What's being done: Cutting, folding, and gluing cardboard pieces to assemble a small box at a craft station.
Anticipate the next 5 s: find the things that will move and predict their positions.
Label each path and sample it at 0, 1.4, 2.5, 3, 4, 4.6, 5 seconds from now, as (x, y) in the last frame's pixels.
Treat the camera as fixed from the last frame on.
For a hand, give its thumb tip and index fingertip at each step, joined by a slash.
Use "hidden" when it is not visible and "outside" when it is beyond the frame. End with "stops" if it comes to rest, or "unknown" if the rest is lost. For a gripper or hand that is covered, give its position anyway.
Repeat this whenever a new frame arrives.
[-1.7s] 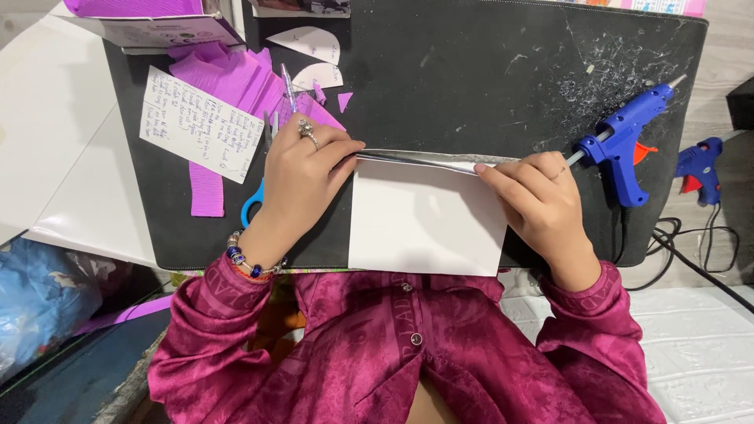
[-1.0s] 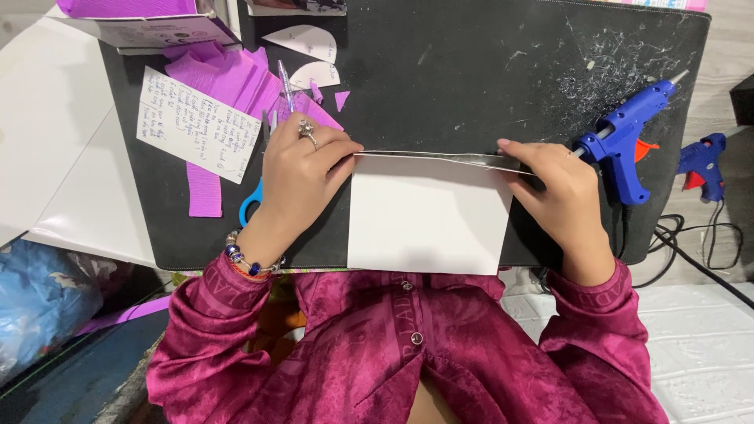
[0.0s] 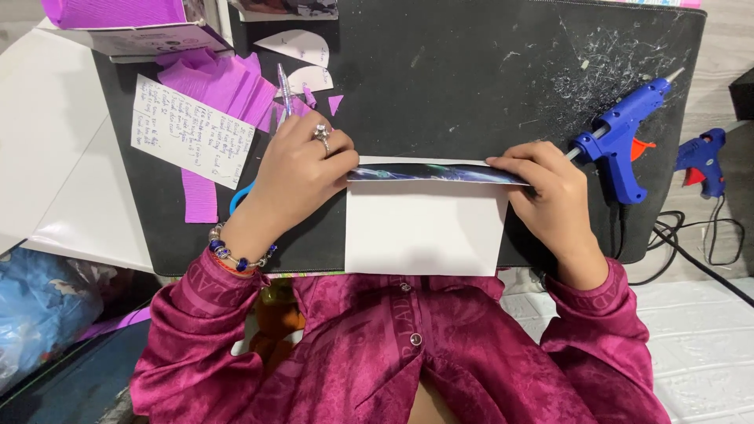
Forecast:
left hand: (346, 163)/(355, 161) (381, 167)/(378, 155) (402, 169)/(405, 166) (390, 160)/(396, 163) (366, 165)/(372, 169) (409, 171)/(424, 157) (409, 168)/(418, 164)
right hand: (508, 172)/(493, 161) (482, 171)/(473, 162) (454, 165)/(451, 158) (484, 166)/(477, 163) (521, 178)/(512, 167) (461, 181)/(455, 157) (465, 171)/(458, 163)

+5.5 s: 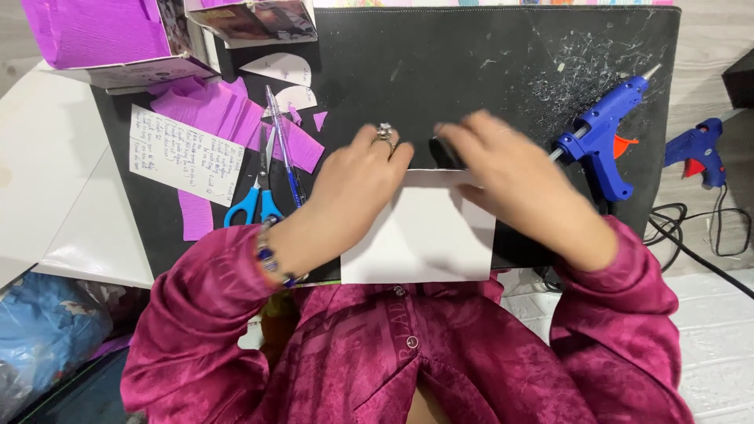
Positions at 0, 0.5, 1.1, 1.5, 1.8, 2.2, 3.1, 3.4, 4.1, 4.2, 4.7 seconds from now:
folded white cardboard sheet: (419, 224) (420, 226) (432, 136) (418, 120) (388, 162) (394, 175) (408, 173) (411, 170) (400, 178) (405, 184) (398, 179)
left hand: (372, 171)/(399, 156) (20, 419)/(49, 376) (205, 240)/(193, 206) (350, 204)/(303, 133) (359, 244)/(352, 186) (402, 260)/(364, 175) (421, 271)/(383, 164) (424, 272)/(386, 165) (425, 269)/(387, 168) (426, 263)/(386, 169) (382, 253)/(354, 177)
right hand: (464, 179)/(457, 140) outside/(750, 246) (542, 166)/(545, 159) (511, 173)/(514, 151) (454, 216)/(462, 197) (425, 215)/(419, 193) (425, 237)/(405, 210) (425, 251)/(407, 218) (409, 167)/(397, 132) (418, 155)/(407, 120) (441, 135)/(428, 82)

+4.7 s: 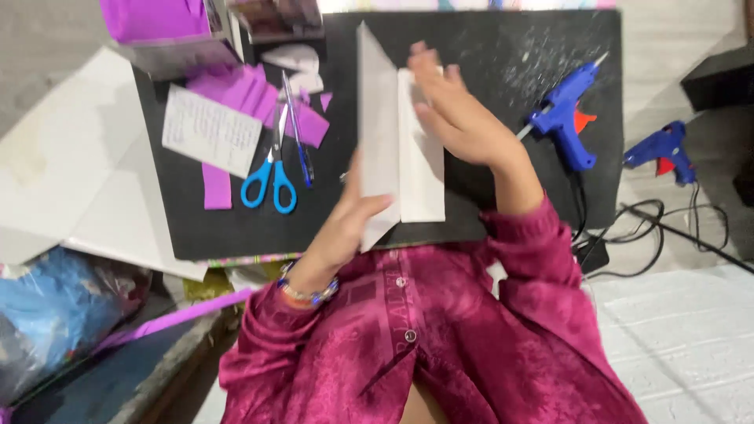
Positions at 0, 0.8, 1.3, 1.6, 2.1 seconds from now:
folded white cardboard sheet: (396, 144) (417, 155) (386, 144) (397, 149) (414, 97)
left hand: (384, 194)/(360, 140) (375, 203)/(370, 170) (346, 190)/(360, 155) (346, 193)/(349, 159) (371, 147)/(358, 106)
right hand: (429, 106)/(418, 63) (540, 140)/(490, 97) (563, 202)/(530, 149) (633, 287)/(557, 279) (526, 266)/(483, 261)

